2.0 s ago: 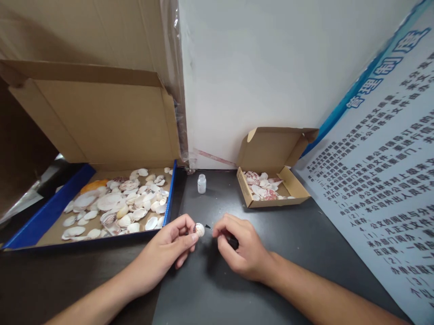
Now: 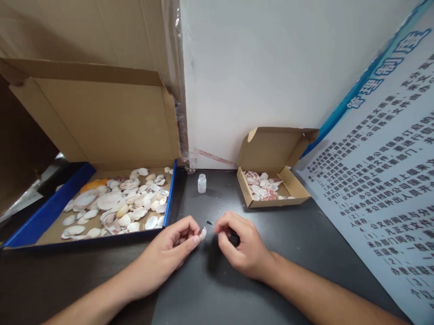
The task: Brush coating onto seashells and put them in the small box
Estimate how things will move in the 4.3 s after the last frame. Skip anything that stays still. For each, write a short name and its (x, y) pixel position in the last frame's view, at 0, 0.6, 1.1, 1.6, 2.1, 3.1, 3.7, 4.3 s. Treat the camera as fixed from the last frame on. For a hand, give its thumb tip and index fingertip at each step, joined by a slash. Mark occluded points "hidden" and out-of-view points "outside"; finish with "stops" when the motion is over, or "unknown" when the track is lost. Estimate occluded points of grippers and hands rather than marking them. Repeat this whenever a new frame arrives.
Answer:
black-handled coating brush: (222, 231) (220, 233) (219, 243) (220, 237) (218, 242) (219, 235) (220, 235) (220, 238)
right hand: (222, 237)/(217, 241) (220, 238)/(215, 241) (220, 243)/(214, 248) (219, 243)/(213, 247) (218, 245)/(212, 250) (220, 241)/(215, 246) stops

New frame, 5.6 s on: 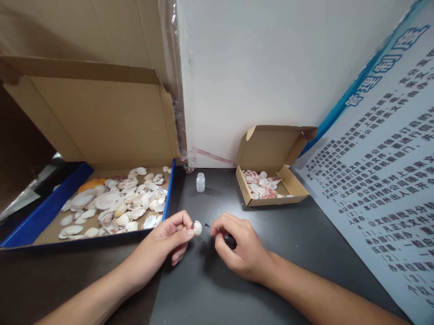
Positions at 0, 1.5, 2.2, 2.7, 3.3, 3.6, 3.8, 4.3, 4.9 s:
small white seashell: (197, 227) (197, 227) (198, 229) (198, 229) (198, 230) (200, 234) (201, 236) stops
black-handled coating brush: (220, 234) (216, 244) (213, 251) (215, 243) (213, 249) (217, 244) (217, 239) (216, 249) (218, 248)
left hand: (197, 228)/(190, 237) (197, 228)/(188, 238) (198, 228)/(189, 238) (198, 228)/(191, 238) (199, 227)/(194, 238) (202, 231)/(194, 243) (202, 232)/(194, 245) stops
right hand: (218, 240)/(212, 244) (214, 248)/(208, 256) (212, 254)/(204, 262) (214, 249)/(208, 256) (213, 257)/(205, 263) (215, 251)/(209, 257) (215, 248)/(210, 255) (216, 256)/(213, 264) (216, 255)/(214, 267)

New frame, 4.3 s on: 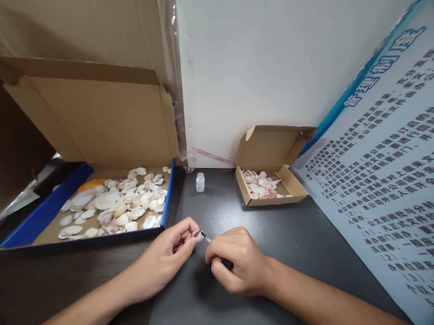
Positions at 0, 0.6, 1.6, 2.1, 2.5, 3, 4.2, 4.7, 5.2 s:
black-handled coating brush: (216, 249) (217, 248) (216, 250) (218, 247) (217, 252) (221, 236) (219, 246) (222, 243) (220, 248)
right hand: (215, 256)/(212, 264) (216, 255)/(213, 267) (217, 255)/(215, 268) (217, 251)/(215, 264) (217, 259)/(215, 271) (219, 248)/(216, 259) (219, 253)/(215, 265) (222, 252)/(219, 265) (219, 257)/(216, 271)

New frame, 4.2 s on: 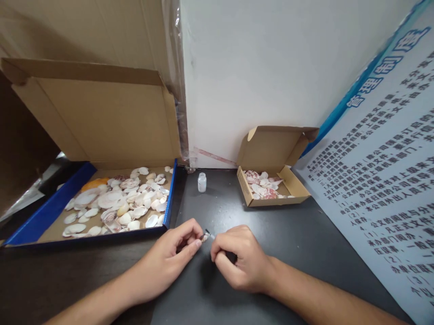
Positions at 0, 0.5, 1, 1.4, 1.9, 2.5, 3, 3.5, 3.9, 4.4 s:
black-handled coating brush: (220, 246) (224, 243) (222, 247) (219, 255) (223, 241) (221, 244) (220, 245) (221, 244) (220, 246) (222, 236)
right hand: (220, 253)/(217, 264) (224, 252)/(221, 265) (221, 256)/(218, 270) (220, 265)/(217, 279) (222, 246)/(218, 263) (220, 251)/(217, 267) (219, 255)/(216, 268) (220, 254)/(216, 266) (220, 257)/(216, 270) (220, 247)/(216, 261)

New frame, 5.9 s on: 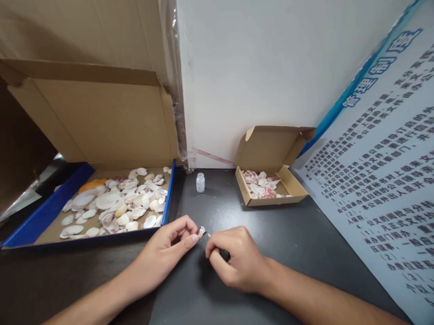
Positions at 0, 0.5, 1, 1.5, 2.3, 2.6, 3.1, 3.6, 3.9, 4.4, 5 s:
black-handled coating brush: (216, 246) (216, 249) (215, 245) (215, 249) (214, 248) (215, 246) (214, 243) (213, 250) (215, 245) (212, 251) (210, 260)
left hand: (201, 232)/(194, 243) (200, 231)/(194, 242) (198, 230)/(192, 242) (200, 229)/(194, 240) (199, 229)/(192, 241) (199, 229)/(192, 241) (199, 230)/(191, 242) (199, 229)/(193, 240) (198, 230)/(189, 242) (196, 226)/(188, 237) (198, 231)/(188, 241)
right hand: (216, 252)/(211, 265) (215, 257)/(210, 265) (214, 252)/(209, 258) (213, 253)/(209, 261) (212, 254)/(206, 262) (211, 254)/(206, 261) (212, 250)/(206, 258) (209, 259)/(201, 264) (210, 252)/(203, 258) (199, 264)/(213, 272) (201, 271)/(218, 277)

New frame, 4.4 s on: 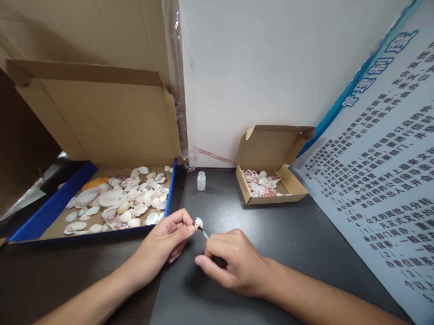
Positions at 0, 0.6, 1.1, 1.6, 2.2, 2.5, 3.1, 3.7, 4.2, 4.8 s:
small white seashell: (199, 223) (200, 227) (201, 228) (199, 230) (195, 229) (195, 232) (195, 233) (197, 237) stops
black-handled coating brush: (213, 246) (211, 255) (212, 251) (214, 242) (209, 254) (210, 253) (210, 256) (208, 262) (207, 271) (209, 269)
left hand: (197, 222)/(189, 233) (200, 227)/(189, 237) (201, 229)/(190, 240) (201, 228)/(191, 240) (198, 225)/(195, 233) (199, 226)/(194, 234) (198, 222)/(201, 232) stops
right hand: (200, 259)/(214, 268) (202, 267)/(219, 272) (204, 258)/(219, 267) (206, 252)/(220, 264) (206, 279)/(212, 281) (205, 274)/(211, 278) (220, 288)/(211, 282) (220, 296)/(214, 293) (221, 301)/(217, 298) (225, 303)/(219, 297)

